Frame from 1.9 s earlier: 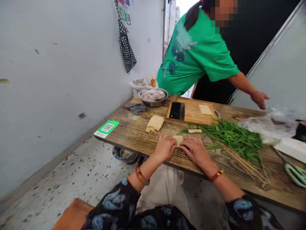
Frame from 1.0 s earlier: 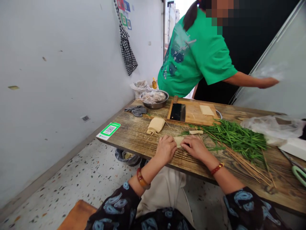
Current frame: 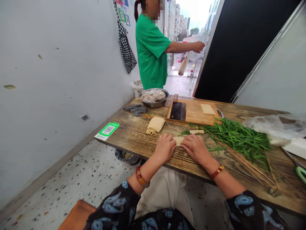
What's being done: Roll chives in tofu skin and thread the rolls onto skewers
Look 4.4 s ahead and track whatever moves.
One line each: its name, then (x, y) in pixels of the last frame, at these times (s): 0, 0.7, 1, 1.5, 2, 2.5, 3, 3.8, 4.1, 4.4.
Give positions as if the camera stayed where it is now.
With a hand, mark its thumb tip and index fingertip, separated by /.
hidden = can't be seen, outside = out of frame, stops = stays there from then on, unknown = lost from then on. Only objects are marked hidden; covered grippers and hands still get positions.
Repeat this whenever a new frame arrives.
left hand: (177, 146)/(174, 147) (176, 142)/(175, 143) (176, 144)/(174, 144) (175, 140)/(175, 142) (176, 143)/(175, 146) stops
right hand: (181, 145)/(182, 147) (181, 142)/(181, 143) (181, 144)/(181, 144) (180, 140)/(180, 141) (181, 144)/(182, 146) (181, 146)/(180, 147) (180, 146)/(180, 147) (247, 139)/(246, 135) (254, 129)/(252, 130) (260, 131)/(251, 126)

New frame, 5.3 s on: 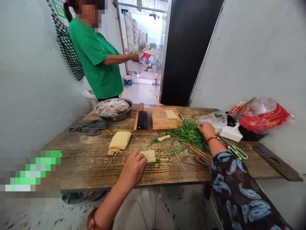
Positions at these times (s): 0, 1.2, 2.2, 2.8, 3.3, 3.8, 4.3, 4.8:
right hand: (197, 126)/(198, 128) (154, 145)/(151, 146) (161, 158)/(157, 155) (163, 150)/(163, 153) (150, 158)/(144, 152) (152, 162)/(149, 161) (151, 165)/(150, 165) (152, 163)/(153, 166)

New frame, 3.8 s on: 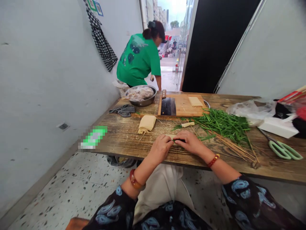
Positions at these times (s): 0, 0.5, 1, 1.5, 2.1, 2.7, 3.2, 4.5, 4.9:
left hand: (173, 145)/(174, 145) (172, 145)/(171, 147) (172, 142)/(172, 144) (172, 143)/(171, 145) (173, 142)/(171, 145) (173, 142)/(170, 144) (172, 142)/(172, 140) (172, 138)/(171, 139) (172, 139)/(173, 139)
right hand: (176, 142)/(173, 141) (175, 145)/(174, 145) (176, 143)/(177, 146) (175, 141)/(175, 144) (174, 144)/(174, 144) (174, 141)/(173, 142) (175, 142)/(176, 143) (174, 137)/(175, 140) (174, 138)/(173, 135)

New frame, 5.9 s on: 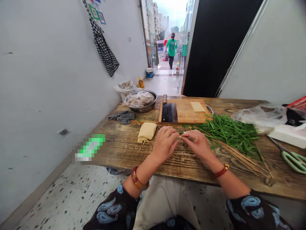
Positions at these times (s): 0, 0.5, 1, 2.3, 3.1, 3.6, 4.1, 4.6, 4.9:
tofu skin chive roll: (180, 137) (189, 133) (181, 121) (182, 123) (183, 124) (183, 124) (184, 124) (185, 125) (186, 126)
left hand: (178, 141)/(180, 136) (186, 134)/(188, 134) (182, 122)/(181, 123) (183, 125)/(183, 125) (183, 125)/(184, 125) (183, 126)/(183, 126) (183, 126)/(183, 127) (185, 127)/(185, 127) (185, 128)/(186, 129)
right hand: (182, 138)/(181, 138) (188, 131)/(186, 134) (199, 135)/(198, 138) (192, 138)/(188, 136) stops

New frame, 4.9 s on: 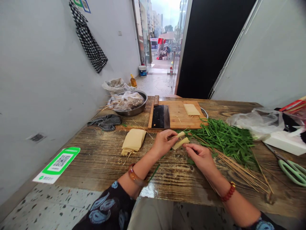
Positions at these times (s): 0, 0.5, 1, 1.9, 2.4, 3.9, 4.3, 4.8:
bamboo skewer: (203, 171) (203, 176) (202, 177) (202, 175) (198, 171) (198, 177) stops
left hand: (178, 138)/(179, 139) (179, 135)/(182, 140) (180, 137)/(182, 143) (182, 140)/(181, 141) (179, 144)/(178, 137) (177, 142)/(178, 137) stops

